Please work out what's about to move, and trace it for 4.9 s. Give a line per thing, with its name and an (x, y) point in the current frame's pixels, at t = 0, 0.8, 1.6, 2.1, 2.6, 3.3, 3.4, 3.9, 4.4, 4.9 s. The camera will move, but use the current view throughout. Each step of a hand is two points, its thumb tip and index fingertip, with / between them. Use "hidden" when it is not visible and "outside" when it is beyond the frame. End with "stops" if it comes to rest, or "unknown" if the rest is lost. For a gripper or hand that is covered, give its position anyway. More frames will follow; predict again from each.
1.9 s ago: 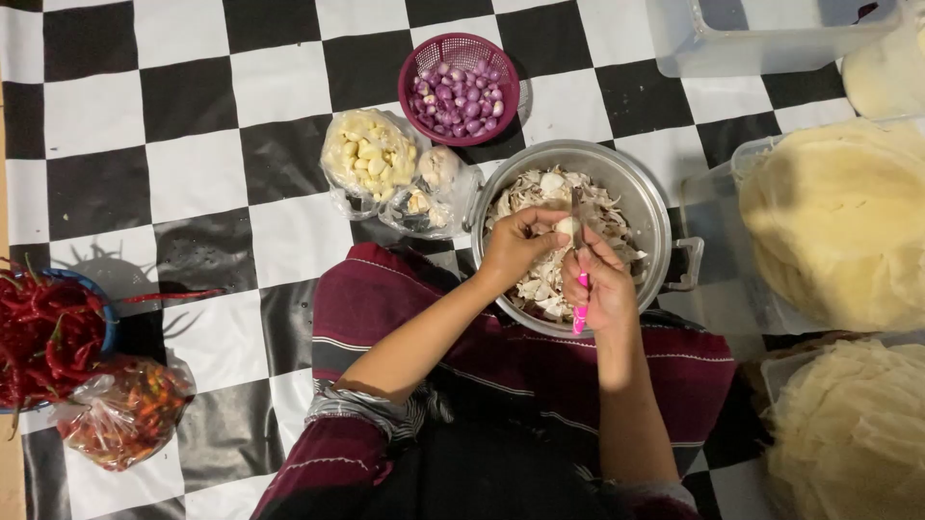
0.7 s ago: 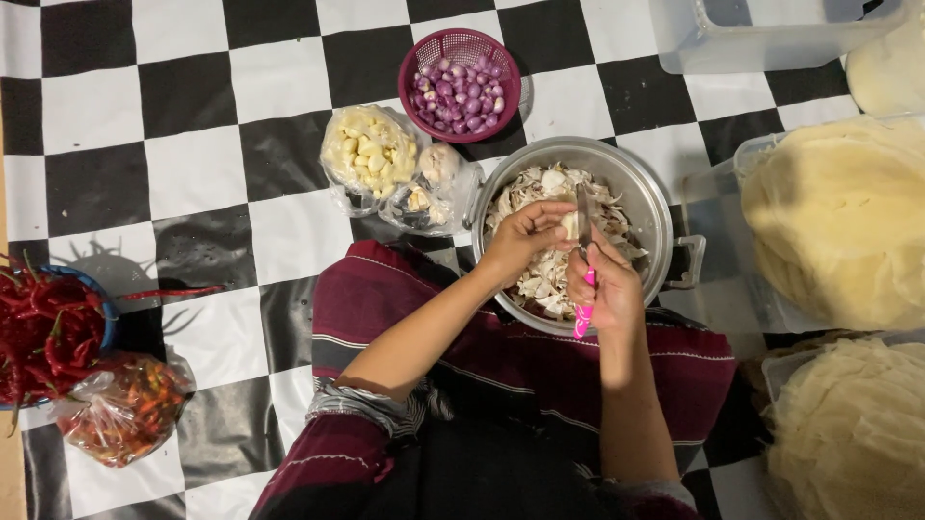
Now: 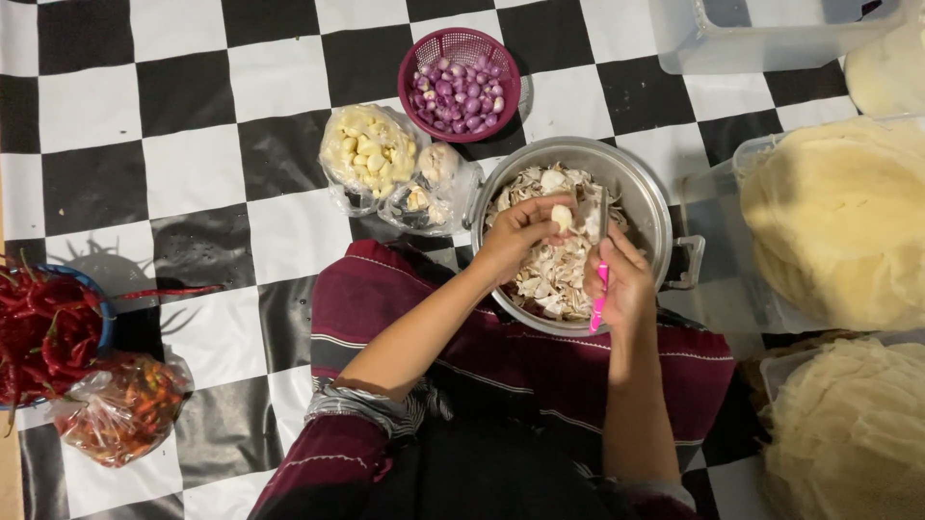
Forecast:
knife with pink handle: (603, 260) (581, 265) (587, 265) (608, 265) (594, 267) (600, 268) (596, 273) (586, 282) (590, 287) (601, 275)
plump garlic clove: (561, 217) (559, 217) (561, 220) (568, 224) (565, 227) (561, 226) (562, 229) (564, 238) (569, 238) (565, 229)
left hand: (560, 223)/(569, 196) (560, 225)/(561, 201) (559, 224)/(564, 200) (557, 229)/(573, 209) (554, 216)/(567, 210) (556, 233)/(567, 206) (556, 237)/(567, 209) (562, 252)/(568, 218) (565, 246)/(576, 214) (564, 242)/(575, 205)
right hand: (611, 242)/(608, 216) (585, 256)/(585, 220) (591, 254)/(588, 226) (611, 248)/(604, 226) (595, 259)/(593, 217) (603, 256)/(606, 225) (600, 261)/(603, 230) (590, 267)/(586, 237) (595, 267)/(589, 244) (604, 260)/(600, 238)

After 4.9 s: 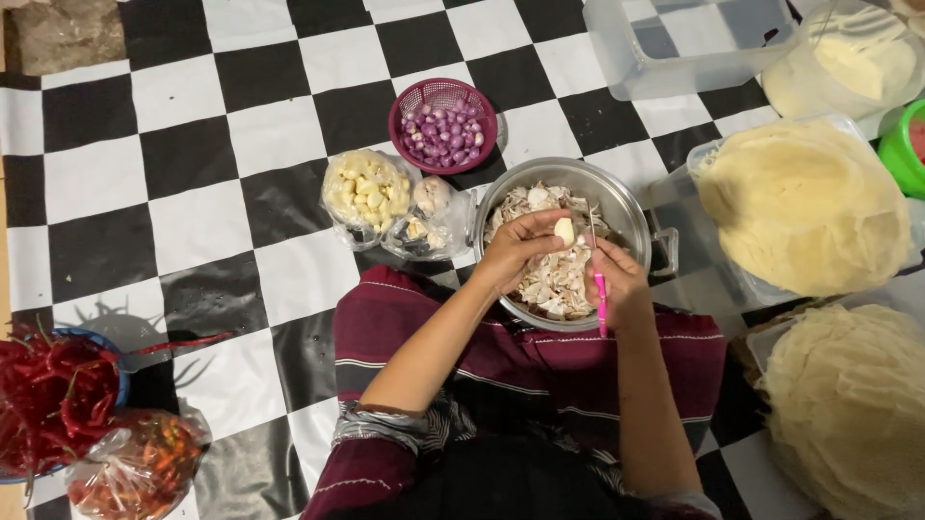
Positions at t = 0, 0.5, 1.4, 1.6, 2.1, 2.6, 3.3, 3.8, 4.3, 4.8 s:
left hand: (565, 240)/(569, 208) (551, 236)/(553, 215) (562, 239)/(567, 216) (566, 242)/(564, 220) (564, 242)/(565, 220) (564, 237)/(572, 214) (574, 245)/(578, 227) (370, 197)/(370, 181) (433, 214)/(433, 209) (473, 235)/(470, 195)
right hand: (599, 256)/(592, 238) (588, 260)/(586, 234) (591, 261)/(586, 234) (583, 261)/(578, 230) (588, 256)/(578, 232) (597, 256)/(592, 228) (599, 255)/(595, 235) (602, 257)/(598, 263) (594, 252)/(595, 266) (589, 247)/(578, 254)

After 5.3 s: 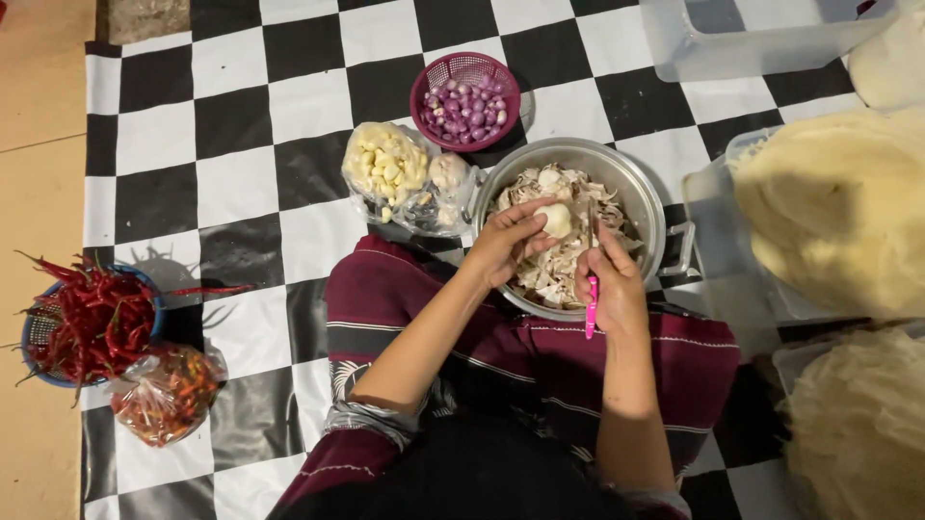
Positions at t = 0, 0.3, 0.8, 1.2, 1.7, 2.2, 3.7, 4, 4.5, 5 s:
knife with pink handle: (593, 277) (582, 284) (572, 278) (579, 278) (573, 276) (595, 281) (640, 273) (598, 274) (594, 278) (585, 283)
garlic bulb: (554, 220) (565, 221) (563, 231) (552, 235) (552, 233) (576, 242) (529, 236) (546, 223) (563, 225) (563, 230)
left hand: (546, 216)/(551, 197) (562, 229)/(558, 197) (553, 224)/(554, 212) (556, 237)/(555, 216) (561, 240)/(557, 219) (579, 254)/(584, 228) (524, 231)/(535, 217) (532, 220)/(534, 206) (553, 231)/(548, 208) (555, 232)/(556, 213)
right hand: (593, 252)/(593, 224) (578, 262)/(583, 227) (567, 264)/(580, 223) (581, 257)/(581, 233) (571, 256)/(573, 239) (596, 250)/(596, 245) (646, 243)/(651, 236) (599, 242)/(596, 232) (591, 249)/(595, 225) (579, 264)/(586, 225)

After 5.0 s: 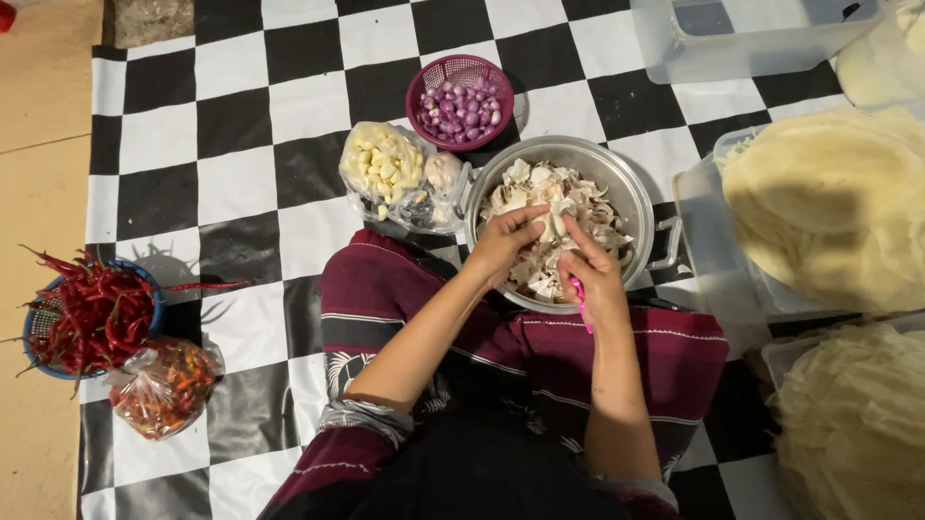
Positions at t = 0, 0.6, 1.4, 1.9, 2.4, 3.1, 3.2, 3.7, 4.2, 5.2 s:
knife with pink handle: (574, 274) (579, 277) (575, 274) (568, 278) (598, 270) (588, 260) (578, 266) (568, 270) (567, 267) (583, 258)
garlic bulb: (552, 222) (551, 227) (553, 230) (541, 229) (492, 218) (425, 202) stops
garlic clove: hidden hidden hidden hidden hidden (539, 210) (545, 215) (546, 228) (551, 235) (564, 237)
left hand: (545, 225)/(546, 207) (543, 226)/(549, 202) (539, 230)/(552, 212) (545, 228)/(545, 212) (429, 199)/(426, 201) (535, 214)/(537, 192) (539, 226)/(543, 206) (547, 235)/(547, 217) (559, 243)/(556, 230) (560, 243)/(565, 223)
right hand: (568, 256)/(574, 217) (576, 257)/(575, 220) (573, 250)/(576, 215) (566, 254)/(559, 226) (585, 245)/(574, 237) (603, 231)/(575, 246) (583, 252)/(579, 227) (562, 257)/(565, 228) (564, 250)/(568, 236) (583, 242)/(584, 237)

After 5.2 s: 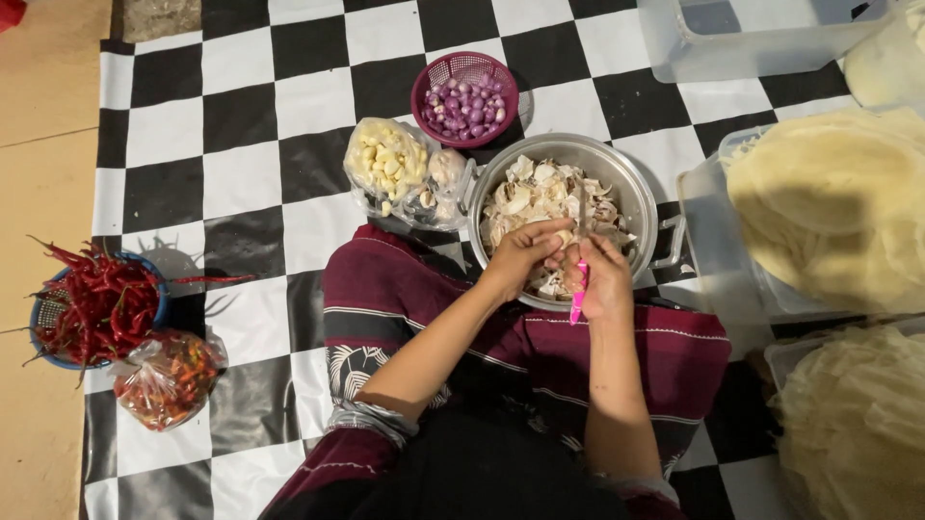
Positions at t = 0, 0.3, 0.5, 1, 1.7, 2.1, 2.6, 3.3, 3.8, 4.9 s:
knife with pink handle: (582, 257) (586, 262) (571, 269) (562, 267) (588, 262) (574, 269) (564, 269) (572, 271) (574, 273) (597, 257)
garlic clove: (564, 235) (556, 227) (555, 221) (549, 220) (542, 223) (549, 219) (547, 220) (536, 234) (548, 220) hidden
left hand: (560, 242)/(565, 222) (551, 234)/(556, 217) (551, 228)/(552, 209) (552, 233)/(551, 213) (539, 227)/(549, 206) (546, 228)/(547, 203) (550, 230)/(546, 209) (533, 224)/(549, 216) (544, 229)/(546, 212) (412, 152)/(419, 151)
right hand: (583, 241)/(583, 236) (589, 241)/(591, 238) (565, 251)/(573, 220) (559, 254)/(566, 229) (588, 246)/(593, 229) (573, 251)/(578, 215) (561, 256)/(567, 221) (568, 256)/(564, 231) (574, 257)/(569, 230) (604, 246)/(607, 221)

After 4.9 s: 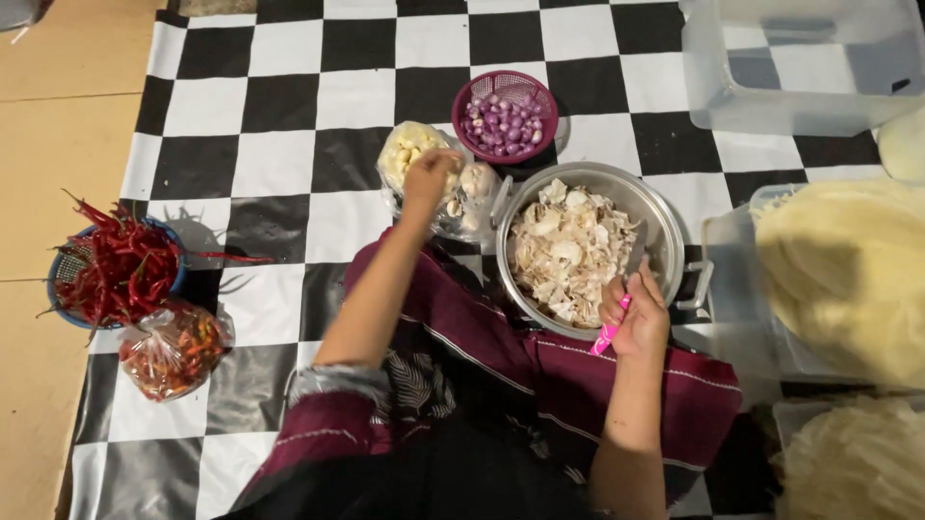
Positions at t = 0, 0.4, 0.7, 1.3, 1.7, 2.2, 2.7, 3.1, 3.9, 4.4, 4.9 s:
knife with pink handle: (627, 289) (623, 283) (610, 284) (610, 298) (600, 299) (600, 288) (599, 300) (622, 297) (603, 299) (623, 279) (617, 281)
slim garlic clove: hidden hidden (498, 185) (595, 243) (596, 242) (599, 242) (588, 261) (588, 261) (589, 261) hidden hidden
left hand: (457, 160)/(464, 160) (411, 154)/(409, 151) (496, 171)/(507, 158) (591, 246)/(603, 222) (592, 248)/(602, 222) (596, 260)/(606, 235) (586, 261)/(599, 250) (581, 257)/(602, 245) (593, 258)/(590, 252) (431, 164)/(432, 160) (395, 191)/(389, 195)
right hand: (635, 279)/(642, 255) (628, 270)/(624, 253) (617, 271)/(614, 252) (611, 292)/(624, 251) (596, 289)/(609, 253) (597, 281)/(606, 257) (599, 284)/(602, 260) (624, 278)/(628, 257) (600, 280)/(610, 257) (630, 266)/(627, 258) (631, 267)/(626, 273)

